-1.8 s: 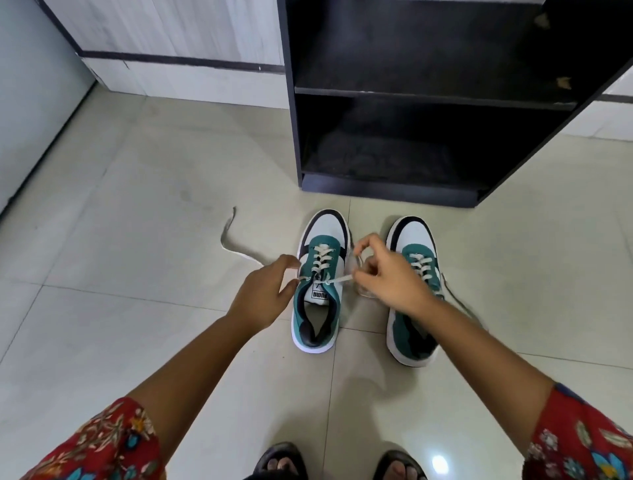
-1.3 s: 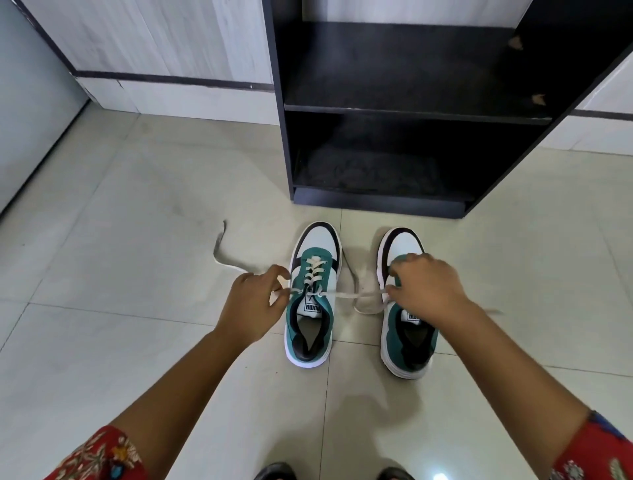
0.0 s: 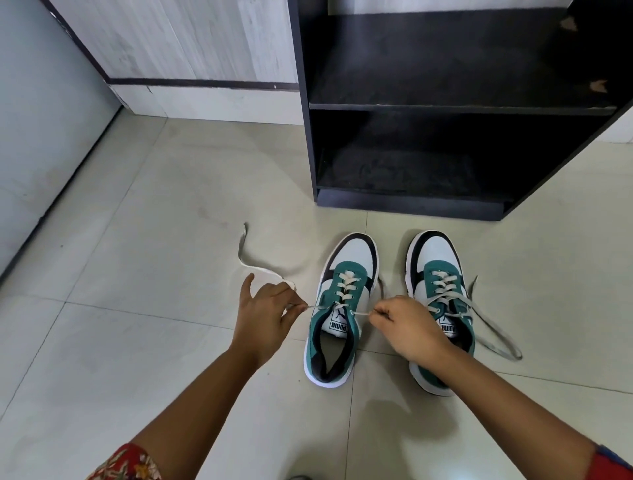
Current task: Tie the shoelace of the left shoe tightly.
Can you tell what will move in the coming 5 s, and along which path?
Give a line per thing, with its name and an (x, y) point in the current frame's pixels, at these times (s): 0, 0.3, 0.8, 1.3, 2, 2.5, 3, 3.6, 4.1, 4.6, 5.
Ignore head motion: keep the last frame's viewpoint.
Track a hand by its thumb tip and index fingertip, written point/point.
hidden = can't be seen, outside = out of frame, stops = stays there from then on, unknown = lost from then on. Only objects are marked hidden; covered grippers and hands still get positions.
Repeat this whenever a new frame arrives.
white and teal sneaker: (340, 309) (341, 312) (341, 313) (339, 318) (341, 326) (341, 329) (339, 321) stops
left hand: (302, 300)/(299, 307) (307, 306)/(304, 294) (326, 302)/(333, 304) (315, 309)/(324, 313) (335, 266)/(339, 265) (340, 268)/(327, 297) (267, 312)/(261, 317) (317, 314)/(323, 304) (319, 312)/(333, 298) (317, 311)/(319, 313) (313, 309)/(318, 309)
right hand: (371, 312)/(390, 330) (368, 307)/(372, 297) (356, 298)/(352, 304) (361, 302)/(350, 303) (349, 289)/(356, 277) (340, 287)/(337, 290) (435, 318)/(429, 312) (355, 318)/(363, 323) (357, 317)/(358, 327) (368, 311)/(377, 333) (371, 315)/(377, 336)

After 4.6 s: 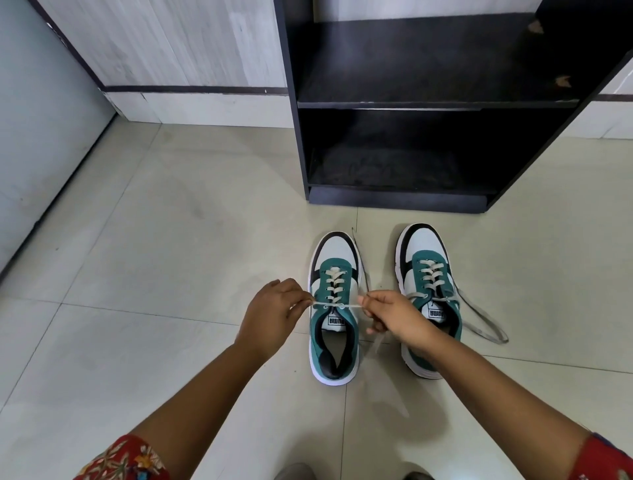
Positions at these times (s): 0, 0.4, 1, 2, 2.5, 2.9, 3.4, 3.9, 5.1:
left hand: (310, 297)/(312, 301) (306, 296)/(311, 297) (290, 283)/(299, 303) (318, 279)/(336, 282) (328, 275)/(329, 283) (330, 284)/(332, 277) (328, 286)/(327, 293) (322, 297)/(329, 303) (302, 283)/(308, 291)
right hand: (359, 296)/(367, 316) (361, 300)/(367, 319) (363, 287)/(356, 303) (346, 281)/(337, 273) (336, 284)/(335, 281) (340, 274)/(337, 284) (348, 268)/(351, 292) (331, 304)/(333, 300) (364, 282)/(365, 310)

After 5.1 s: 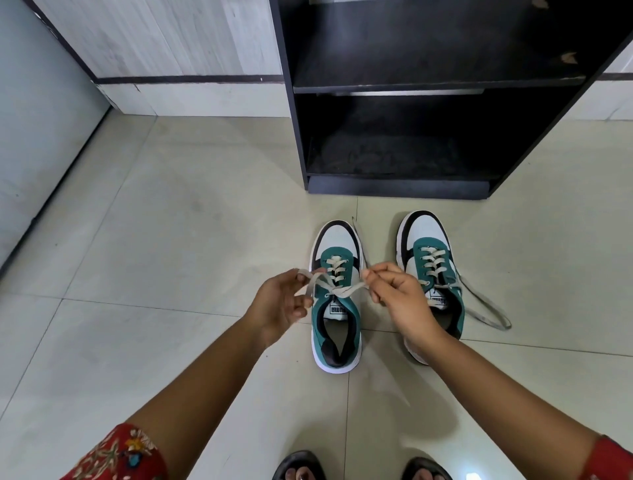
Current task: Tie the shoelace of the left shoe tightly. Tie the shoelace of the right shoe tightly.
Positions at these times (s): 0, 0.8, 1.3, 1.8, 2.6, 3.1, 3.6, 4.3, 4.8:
white and teal sneaker: (336, 297) (331, 295) (330, 297) (312, 287) (360, 268) stops
white and teal sneaker: (430, 285) (430, 285) (430, 285) (430, 285) (440, 288) stops
left hand: (302, 274)/(308, 282) (298, 289)/(296, 286) (296, 269)/(316, 277) (290, 266)/(277, 255) (413, 281)/(411, 282) (411, 271)/(394, 284) (384, 275)/(373, 282) (426, 267)/(426, 282) (409, 274)/(417, 276)
right hand: (365, 271)/(366, 299) (356, 289)/(372, 314) (358, 271)/(350, 273) (355, 275)/(348, 265) (460, 293)/(458, 292) (472, 282)/(497, 302) (479, 294)/(502, 312) (464, 277)/(457, 280) (472, 291)/(466, 290)

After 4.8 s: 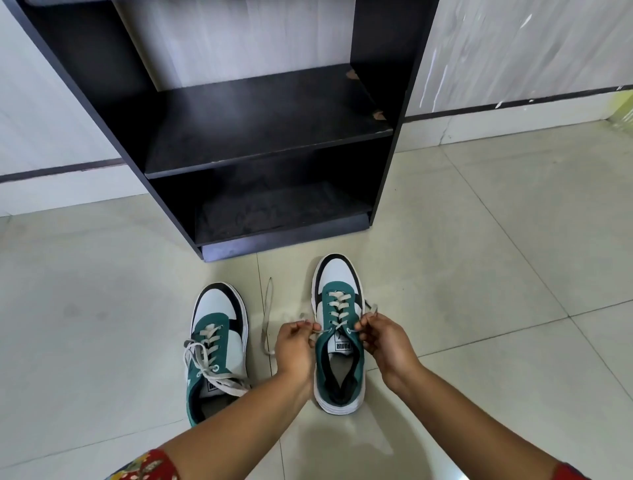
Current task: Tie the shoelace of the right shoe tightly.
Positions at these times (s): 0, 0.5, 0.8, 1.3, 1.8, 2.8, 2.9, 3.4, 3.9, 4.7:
left hand: (309, 323)/(315, 325) (335, 262)/(350, 269) (329, 254)/(330, 269) (337, 254)/(315, 273) (340, 244)/(340, 276) (290, 321)/(291, 301) (312, 318)/(316, 299) (321, 323)/(322, 316) (317, 322)/(323, 313) (299, 332)/(300, 338)
right hand: (368, 321)/(360, 325) (347, 269)/(342, 293) (355, 272)/(357, 264) (330, 283)/(326, 277) (406, 275)/(424, 296) (393, 335)/(408, 331) (373, 321)/(370, 306) (353, 315)/(355, 319) (357, 322)/(359, 333) (374, 328)/(372, 339)

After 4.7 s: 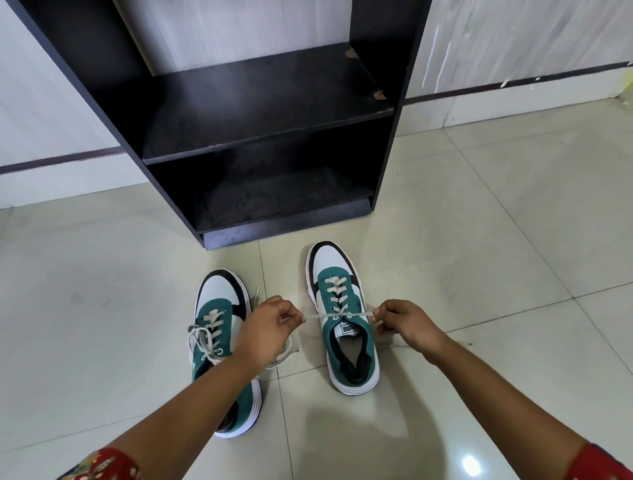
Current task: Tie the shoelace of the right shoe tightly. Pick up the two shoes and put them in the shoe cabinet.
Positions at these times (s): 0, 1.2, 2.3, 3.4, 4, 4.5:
left hand: (302, 315)/(303, 322) (338, 297)/(341, 291) (332, 294)/(330, 293) (302, 288)/(303, 294) (304, 297)/(302, 302) (285, 340)/(278, 322)
right hand: (377, 311)/(374, 321) (349, 299)/(334, 287) (346, 278)/(347, 294) (375, 298)/(389, 316) (381, 307)/(399, 320) (360, 370)/(362, 351)

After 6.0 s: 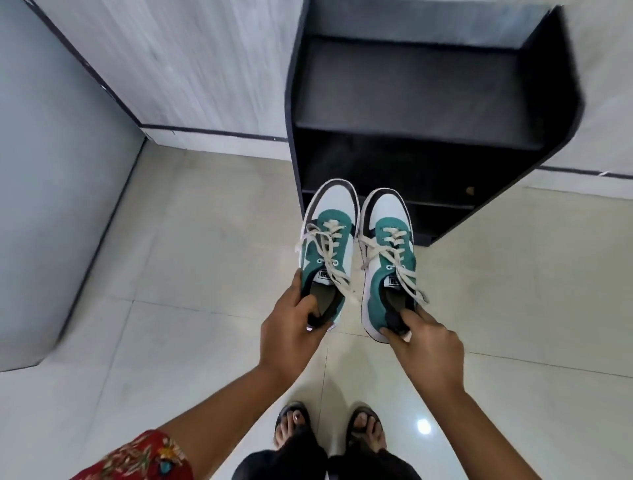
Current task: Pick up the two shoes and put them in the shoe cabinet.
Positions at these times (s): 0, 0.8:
white and teal sneaker: (326, 253) (341, 57)
white and teal sneaker: (389, 264) (422, 45)
left hand: (334, 320)/(312, 322) (349, 115)/(327, 100)
right hand: (388, 343)/(403, 333) (410, 117)/(426, 101)

